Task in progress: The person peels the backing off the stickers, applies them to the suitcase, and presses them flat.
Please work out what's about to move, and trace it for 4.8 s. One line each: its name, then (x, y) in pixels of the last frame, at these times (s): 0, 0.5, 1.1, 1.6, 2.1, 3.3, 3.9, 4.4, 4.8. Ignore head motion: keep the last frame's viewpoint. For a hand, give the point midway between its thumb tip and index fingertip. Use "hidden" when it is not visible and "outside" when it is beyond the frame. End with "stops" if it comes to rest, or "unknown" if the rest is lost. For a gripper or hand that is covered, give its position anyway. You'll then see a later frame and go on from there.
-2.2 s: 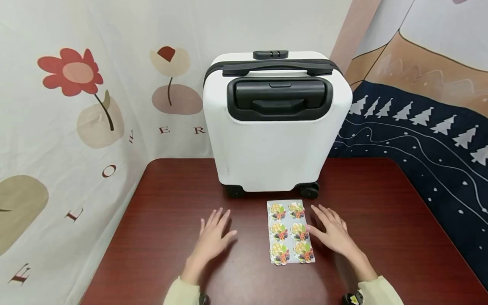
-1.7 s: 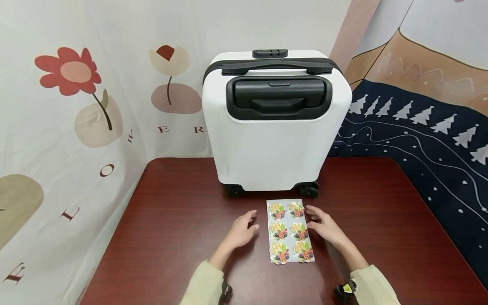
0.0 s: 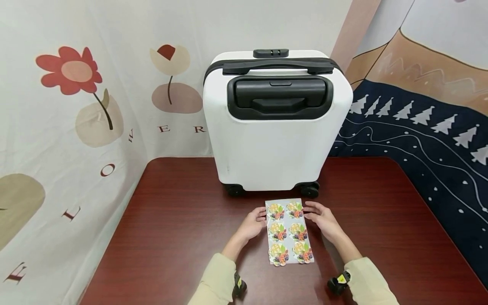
right hand: (300, 209) (300, 212) (300, 209) (301, 207) (303, 202) (281, 207) (281, 208) (284, 209) (285, 210)

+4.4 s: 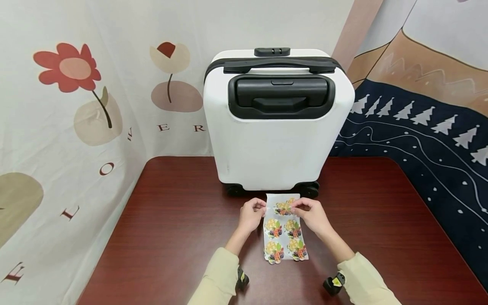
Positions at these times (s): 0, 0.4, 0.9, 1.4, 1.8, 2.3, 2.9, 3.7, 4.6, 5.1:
fruit and flower sticker: (283, 208) (284, 210) (280, 210) (280, 211) (278, 208) (277, 207) (272, 197) (259, 180) (249, 164) (244, 152)
left hand: (260, 208) (258, 208) (264, 207) (263, 210) (262, 210) (260, 208) (255, 198) (242, 179) (231, 163) (225, 152)
right hand: (284, 209) (285, 210) (282, 208) (281, 208) (280, 207) (280, 208) (275, 199) (261, 182) (252, 166) (247, 155)

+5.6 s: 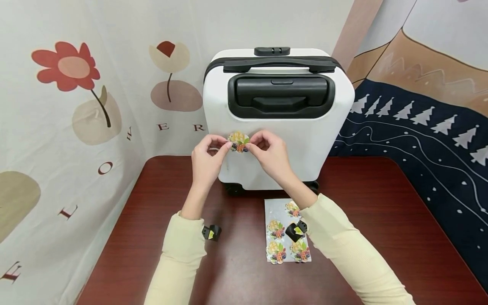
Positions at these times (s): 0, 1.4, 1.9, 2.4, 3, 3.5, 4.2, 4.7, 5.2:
fruit and flower sticker: (239, 141) (234, 130) stops
left hand: (221, 142) (220, 131) (220, 130) (220, 130) (216, 130) (212, 131) stops
right hand: (242, 145) (235, 132) (235, 131) (236, 131) (240, 131) (247, 131) (236, 133) (225, 130) (230, 146)

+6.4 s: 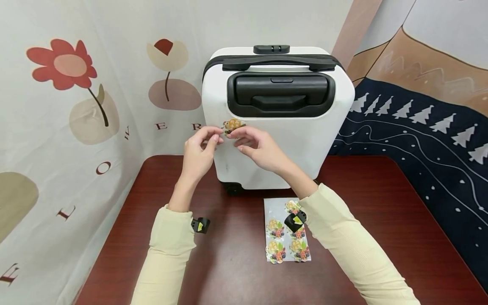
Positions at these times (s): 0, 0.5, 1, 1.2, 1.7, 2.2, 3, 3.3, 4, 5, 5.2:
left hand: (213, 134) (213, 134) (214, 134) (215, 135) (217, 139) (218, 141) (220, 154) (221, 162) (229, 182) (249, 207) (251, 208)
right hand: (226, 142) (226, 137) (232, 141) (233, 143) (234, 130) (241, 141) (251, 154) (256, 162) (270, 180) (295, 201) (299, 204)

